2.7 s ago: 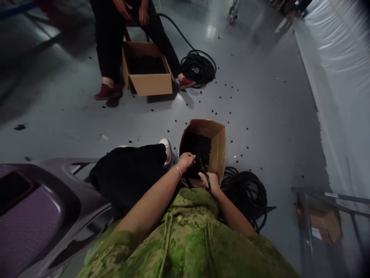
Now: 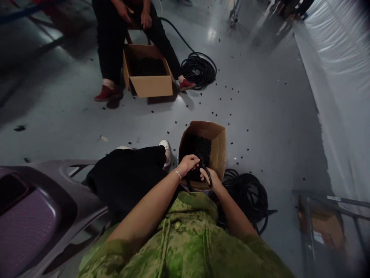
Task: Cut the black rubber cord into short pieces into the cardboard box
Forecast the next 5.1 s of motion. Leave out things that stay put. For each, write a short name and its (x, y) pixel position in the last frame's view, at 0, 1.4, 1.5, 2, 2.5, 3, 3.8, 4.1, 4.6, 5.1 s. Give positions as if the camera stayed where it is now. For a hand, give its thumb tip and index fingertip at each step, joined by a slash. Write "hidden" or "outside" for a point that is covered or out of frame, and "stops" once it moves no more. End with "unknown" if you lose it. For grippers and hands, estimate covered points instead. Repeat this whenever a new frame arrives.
right hand: (199, 168)/(200, 174) (195, 172)/(199, 182) (197, 172)/(199, 181) (201, 170)/(201, 176) (199, 169)/(201, 176) (199, 171)/(203, 180) (199, 170)/(199, 177) (198, 168)/(200, 174) (200, 169)/(200, 177) (197, 174)/(200, 183)

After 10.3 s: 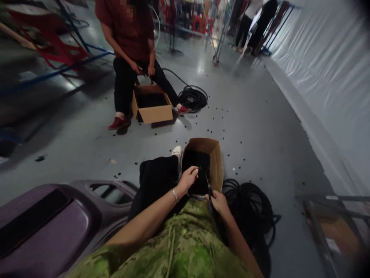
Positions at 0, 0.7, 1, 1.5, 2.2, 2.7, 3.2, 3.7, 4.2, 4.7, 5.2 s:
black rubber cord: (197, 171) (197, 175) (197, 176) (197, 176) (197, 177) (197, 177) (198, 177) (198, 176) (198, 178) stops
left hand: (200, 170)/(200, 171) (200, 174)/(199, 177) (199, 173)/(198, 177) (201, 174)/(199, 178) (200, 174)/(199, 178) (200, 175)/(198, 179) (200, 176)/(197, 179) (200, 175)/(199, 177) (201, 176)/(199, 179) stops
right hand: (207, 195)/(210, 200) (202, 192)/(201, 194) (200, 194)/(200, 194) (201, 194)/(201, 197) (202, 194)/(203, 199) (201, 195)/(203, 201) (201, 195)/(204, 200) (203, 193)/(203, 198) (200, 187)/(200, 190) (200, 189)/(205, 198) (201, 191)/(205, 199)

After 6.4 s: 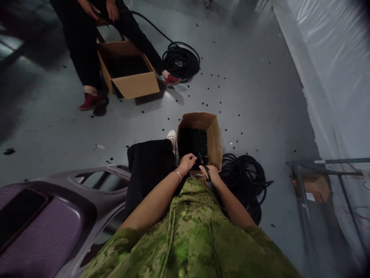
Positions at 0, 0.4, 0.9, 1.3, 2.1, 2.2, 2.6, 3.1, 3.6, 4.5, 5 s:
right hand: (199, 166)/(202, 175) (198, 166)/(201, 174) (201, 170)/(205, 177) (201, 171)/(205, 178) (200, 172)/(203, 179) (200, 172)/(202, 179) (201, 170)/(202, 177) (199, 165)/(201, 171) (198, 166)/(201, 175) (198, 166)/(198, 162) (196, 164)/(196, 165)

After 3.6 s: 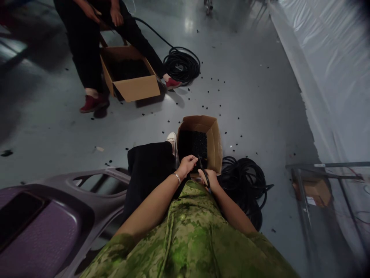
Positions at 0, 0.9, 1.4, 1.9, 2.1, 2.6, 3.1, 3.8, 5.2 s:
right hand: (198, 169)/(200, 178) (198, 169)/(198, 165) (196, 167)/(196, 168) (194, 169)/(193, 168) (195, 170)/(194, 169) (197, 172)/(195, 173) unknown

